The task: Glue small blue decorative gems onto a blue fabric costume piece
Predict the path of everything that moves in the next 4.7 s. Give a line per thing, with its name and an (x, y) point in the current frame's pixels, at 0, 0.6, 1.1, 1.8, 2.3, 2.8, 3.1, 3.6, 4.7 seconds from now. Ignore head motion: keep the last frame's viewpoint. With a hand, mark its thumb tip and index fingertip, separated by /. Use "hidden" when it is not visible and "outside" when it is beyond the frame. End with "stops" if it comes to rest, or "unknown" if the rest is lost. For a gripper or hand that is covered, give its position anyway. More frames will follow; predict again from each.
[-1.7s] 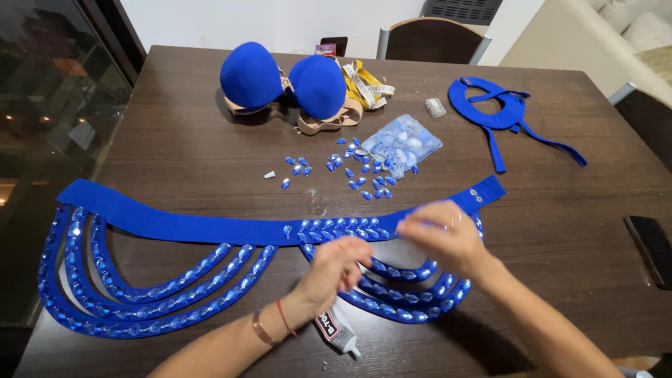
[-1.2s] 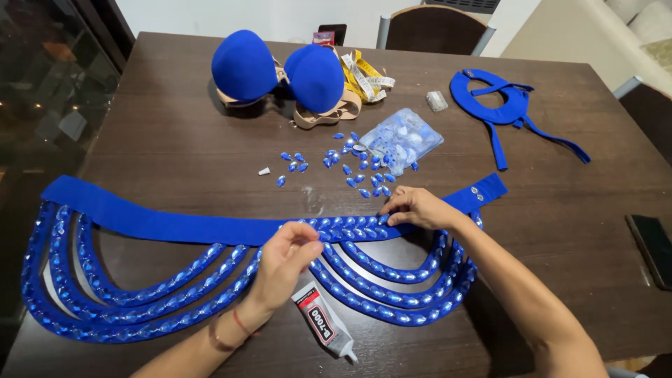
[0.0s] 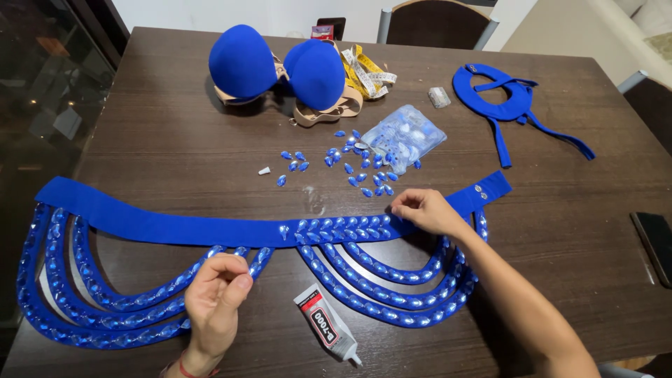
blue teardrop gem: hidden hidden hidden hidden hidden hidden (351, 198) (342, 195) (337, 227)
blue teardrop gem: hidden hidden hidden hidden hidden hidden hidden (362, 189) (329, 208)
left hand: (246, 278)/(244, 270) (246, 280)/(244, 273) (244, 281)/(241, 274) (240, 281)/(237, 275) (261, 273)/(252, 268) (327, 237)/(324, 225) (351, 205)/(349, 193) (338, 196)/(340, 193) (339, 235)/(337, 221)
right hand: (393, 210)/(392, 211) (385, 219)/(391, 222) (388, 174)/(386, 171) (378, 165)/(367, 156) (382, 155)/(376, 145) (376, 162)/(385, 150) (352, 193)/(361, 177) (362, 188)/(370, 175) (351, 211)/(355, 201)

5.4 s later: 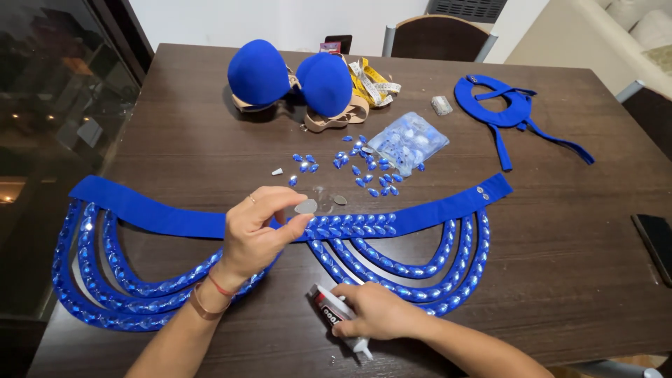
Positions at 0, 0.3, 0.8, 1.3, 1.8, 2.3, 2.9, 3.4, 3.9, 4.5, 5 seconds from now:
B-7000 glue tube: (338, 318) (408, 264) (481, 248) (457, 253) (455, 253) (455, 251) (456, 251) (466, 249) (336, 328) (342, 325) (342, 325)
blue teardrop gem: (306, 207) (335, 225) (395, 260) (392, 264) (394, 262) (393, 264) (394, 262) (390, 259) (340, 221) (391, 284) (394, 290)
left hand: (308, 216)/(302, 201) (336, 234)/(334, 221) (396, 265)/(395, 258) (400, 271)/(396, 258) (399, 269)/(394, 255) (399, 270)/(397, 259) (398, 269)/(395, 258) (391, 267)/(389, 254) (345, 223)/(336, 216) (394, 293)/(394, 281) (396, 299)/(398, 287)
right hand: (335, 334)/(333, 305) (400, 276)/(396, 247) (543, 225)/(496, 244) (511, 224)/(467, 253) (514, 226)/(465, 256) (514, 223)/(464, 255) (518, 225)/(465, 256) (528, 229)/(477, 251) (320, 321)/(323, 321) (397, 292)/(403, 272) (397, 298)/(400, 286)

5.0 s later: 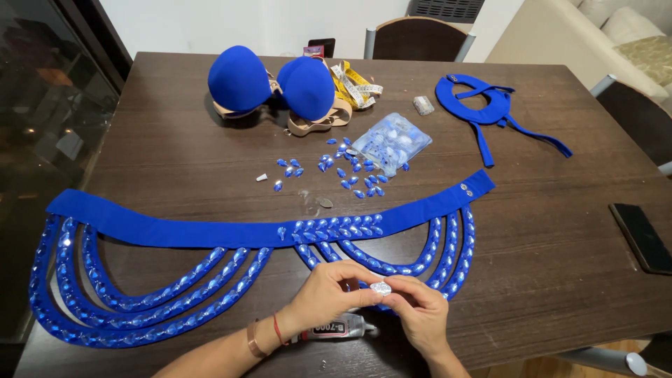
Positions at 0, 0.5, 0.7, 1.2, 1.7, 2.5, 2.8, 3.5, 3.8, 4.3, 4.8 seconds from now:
blue teardrop gem: (380, 288) (379, 273) (377, 272) (370, 270) (371, 271) (385, 226) stops
left hand: (382, 296)/(383, 285) (369, 284)/(378, 275) (364, 283)/(373, 273) (364, 272)/(370, 263) (365, 275)/(373, 264) (337, 242)/(340, 225) (338, 241)/(338, 224) (334, 235)/(333, 218) (335, 233)/(333, 218) (334, 234)/(332, 219) (312, 210)/(305, 211)
right hand: (385, 295)/(386, 283) (385, 271)/(372, 278) (382, 271)/(374, 280) (387, 273)/(386, 252) (374, 276)/(375, 263) (391, 232)/(392, 224) (390, 232)/(392, 225) (395, 226)/(391, 219) (392, 229)/(389, 223) (392, 229)/(390, 225) (360, 280)/(361, 272)

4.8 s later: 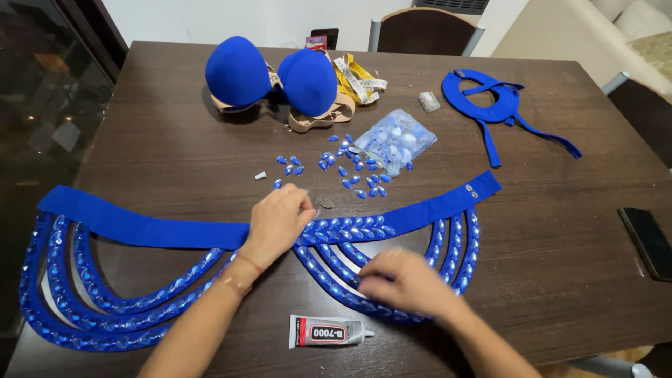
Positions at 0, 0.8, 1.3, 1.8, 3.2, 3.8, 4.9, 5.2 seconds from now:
B-7000 glue tube: (328, 332) (341, 313) (444, 249) (444, 256) (439, 215) (441, 215) (389, 251) (313, 335)
blue teardrop gem: (326, 203) (333, 186) (401, 280) (398, 282) (382, 233) (382, 233) (342, 202) (326, 192)
left hand: (311, 212)/(304, 214) (330, 194)/(337, 186) (398, 288)/(400, 280) (412, 294)/(414, 293) (381, 238)/(379, 221) (381, 238)/(379, 222) (341, 207)/(341, 189) (325, 202)/(329, 185)
right hand: (360, 288)/(362, 279) (338, 316)/(337, 309) (480, 213)/(450, 237) (491, 223)/(452, 248) (495, 185)/(450, 209) (505, 187)/(450, 213) (405, 223)/(384, 236) (303, 333)/(298, 325)

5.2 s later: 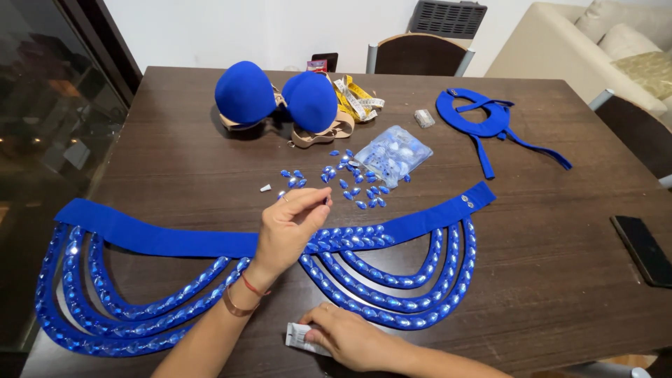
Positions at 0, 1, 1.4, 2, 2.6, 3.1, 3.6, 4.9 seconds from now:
B-7000 glue tube: (315, 339) (325, 328) stops
blue teardrop gem: (327, 200) hidden hidden (393, 223) stops
left hand: (326, 209)/(329, 193) (382, 302)/(391, 283) (371, 310)/(391, 291) (325, 299)/(334, 284) (311, 310)/(305, 305) (307, 310)/(297, 304) (307, 312)/(297, 305) (308, 316)/(296, 310)
right hand: (306, 335)/(300, 328) (388, 312)/(371, 267) (385, 319)/(374, 272) (391, 229)/(407, 208) (387, 230)/(392, 217) (389, 219)/(388, 215) (386, 228)/(384, 226) (389, 227)/(387, 219)

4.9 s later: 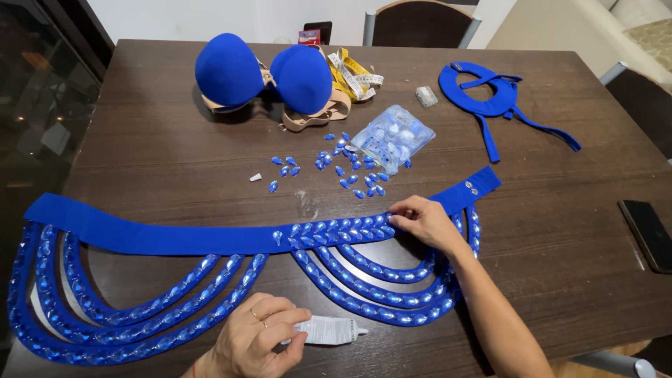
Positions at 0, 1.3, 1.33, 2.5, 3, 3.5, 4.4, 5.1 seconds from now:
B-7000 glue tube: (324, 331) (324, 331) (324, 331) (324, 331) (324, 331) (324, 331) (319, 334) (453, 226)
blue teardrop gem: hidden hidden hidden (358, 155) (351, 224) (336, 363) (267, 282) (329, 286)
left hand: (305, 331)/(292, 328) (304, 333)/(295, 334) (304, 333)/(295, 334) (288, 377)/(251, 348) (291, 299)/(305, 288) outside/(352, 355) (271, 296)/(268, 276) (336, 297)/(335, 288)
right hand: (392, 220)/(389, 212) (387, 235)/(394, 234) (387, 235)/(395, 234) (369, 166)/(359, 156) (354, 225)/(351, 225) outside/(343, 371) (323, 361)/(320, 317) (443, 236)/(430, 233)

